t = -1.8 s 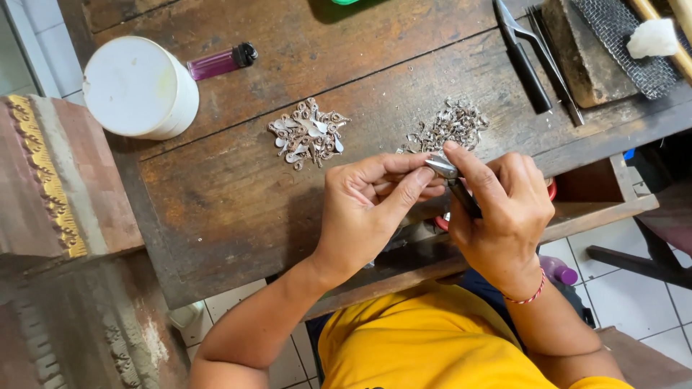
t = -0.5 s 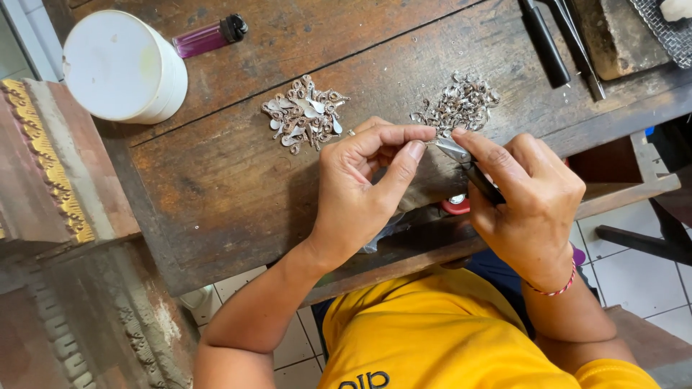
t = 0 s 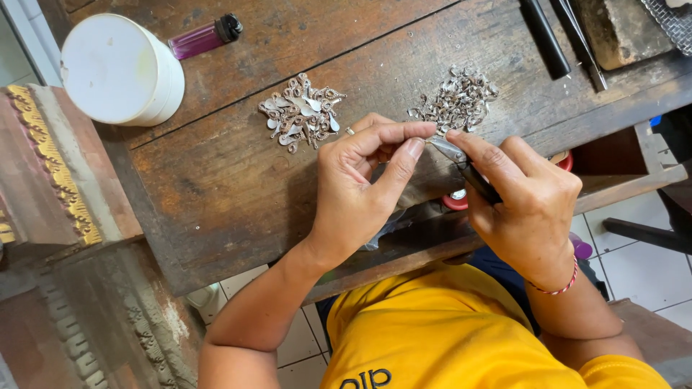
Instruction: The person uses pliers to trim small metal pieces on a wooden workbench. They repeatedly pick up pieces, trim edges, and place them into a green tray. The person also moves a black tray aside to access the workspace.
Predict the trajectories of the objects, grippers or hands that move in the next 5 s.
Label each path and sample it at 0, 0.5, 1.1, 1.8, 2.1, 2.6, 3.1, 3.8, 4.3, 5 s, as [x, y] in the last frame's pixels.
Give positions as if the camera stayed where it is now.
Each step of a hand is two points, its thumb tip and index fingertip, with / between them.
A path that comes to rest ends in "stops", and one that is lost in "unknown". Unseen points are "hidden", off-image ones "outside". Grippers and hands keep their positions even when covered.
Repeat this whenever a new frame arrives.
black-handled cutting pliers: [469, 170] [466, 173] [468, 176] [468, 179] [467, 178] [465, 178] [462, 179] [475, 172] [520, 157] [507, 167]
small silver teardrop piece: [428, 139] [427, 139] [429, 138] [430, 143] [429, 144] [426, 144] [425, 144] [428, 133] [419, 127] [447, 144]
left hand: [417, 142]/[432, 129] [419, 141]/[419, 134] [422, 143]/[422, 132] [422, 144]/[424, 128] [422, 143]/[425, 127] [422, 144]/[422, 128] [420, 141]/[423, 128] [420, 145]/[427, 119] [415, 140]/[420, 106] [424, 150]/[444, 138]
right hand: [481, 160]/[454, 133] [482, 170]/[457, 135] [481, 177]/[456, 144] [479, 173]/[453, 143] [476, 169]/[454, 142] [489, 171]/[452, 141] [480, 173]/[450, 147] [462, 168]/[455, 140] [477, 157]/[476, 131] [470, 161]/[468, 146]

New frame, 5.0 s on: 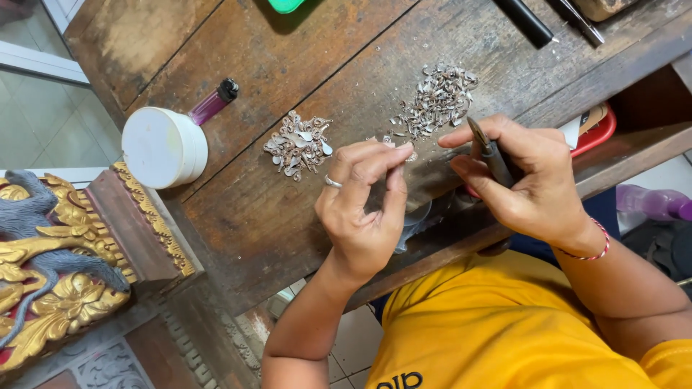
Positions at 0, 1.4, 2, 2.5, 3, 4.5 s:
black-handled cutting pliers: [493, 158] [449, 165] [452, 165] [452, 167] [456, 168] [462, 170]
small silver teardrop piece: [411, 155] [391, 146] [389, 150] [394, 151] [395, 154] [402, 152]
left hand: [393, 163]/[405, 150] [393, 158]/[394, 129] [396, 164]/[404, 142] [397, 165]/[405, 141] [398, 166]/[409, 144] [406, 167]/[414, 144]
right hand: [455, 159]/[448, 146] [456, 154]/[432, 131] [465, 161]/[433, 134] [453, 150]/[433, 128] [461, 161]/[436, 137] [479, 166]/[442, 137]

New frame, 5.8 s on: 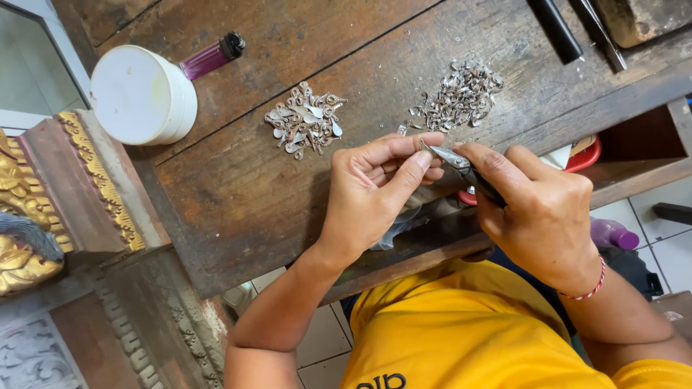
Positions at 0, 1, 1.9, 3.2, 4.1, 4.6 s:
black-handled cutting pliers: [475, 176] [503, 177] [561, 154] [557, 163] [478, 194] [481, 199]
small silver teardrop piece: [425, 146] [457, 168] [424, 132] [413, 120] [441, 157] [447, 163]
left hand: [428, 158]/[440, 141] [459, 177]/[439, 120] [425, 145]/[419, 131] [412, 139]/[409, 104] [443, 174]/[439, 141] [446, 175]/[448, 144]
right hand: [487, 179]/[461, 145] [475, 170]/[473, 169] [517, 146]/[522, 138] [543, 125]/[541, 127] [452, 212]/[444, 202] [455, 216]/[443, 200]

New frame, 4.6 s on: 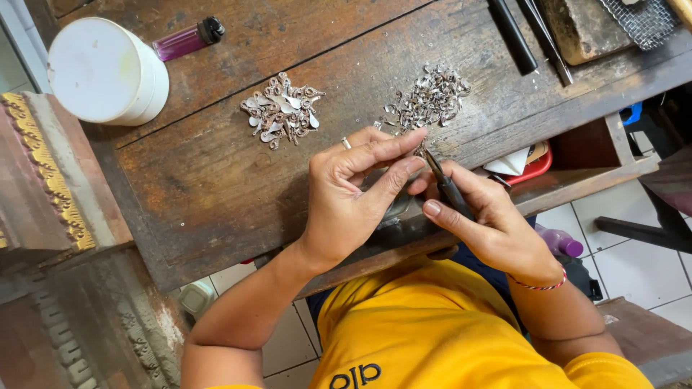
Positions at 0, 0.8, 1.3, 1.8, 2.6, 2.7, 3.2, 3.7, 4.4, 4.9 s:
small silver teardrop piece: [421, 151] [425, 155] [425, 152] [425, 151] [427, 150] [427, 150] [425, 149] [403, 131] [397, 128] [210, 94]
left hand: [419, 163]/[422, 132] [424, 167]/[424, 138] [423, 162]/[425, 134] [424, 164]/[423, 136] [424, 163]/[424, 134] [425, 165]/[425, 136] [424, 164]/[419, 133] [406, 142]/[388, 101] [396, 137]/[386, 102] [210, 106]/[197, 93]
right hand: [426, 206]/[415, 191] [428, 204]/[423, 199] [426, 205]/[415, 197] [425, 201]/[420, 201] [424, 208]/[416, 200] [424, 206]/[418, 203] [420, 201]/[415, 204] [422, 208]/[419, 206] [420, 209]/[419, 208] [423, 210]/[425, 209]

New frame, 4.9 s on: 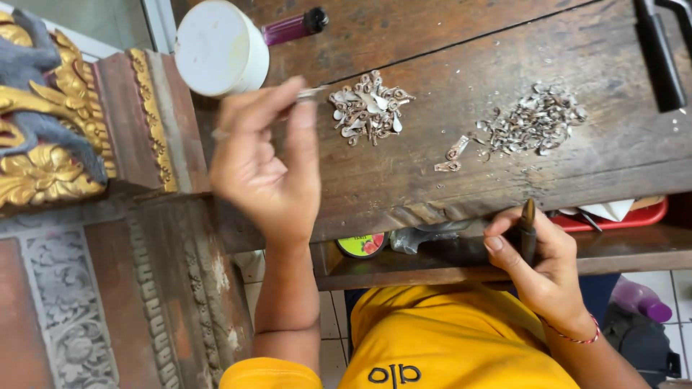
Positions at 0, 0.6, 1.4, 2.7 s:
black-handled cutting pliers: [527, 233] [526, 237] [537, 235] [541, 246]
small oblong silver filigree piece: [458, 147] [457, 145] [513, 139] [538, 211]
left hand: [307, 104]/[299, 91] [463, 151]/[444, 152] [498, 148]/[518, 131] [515, 218]/[527, 210]
right hand: [491, 236]/[494, 235] [489, 237]/[491, 237] [504, 240]/[497, 231] [512, 259]/[499, 221]

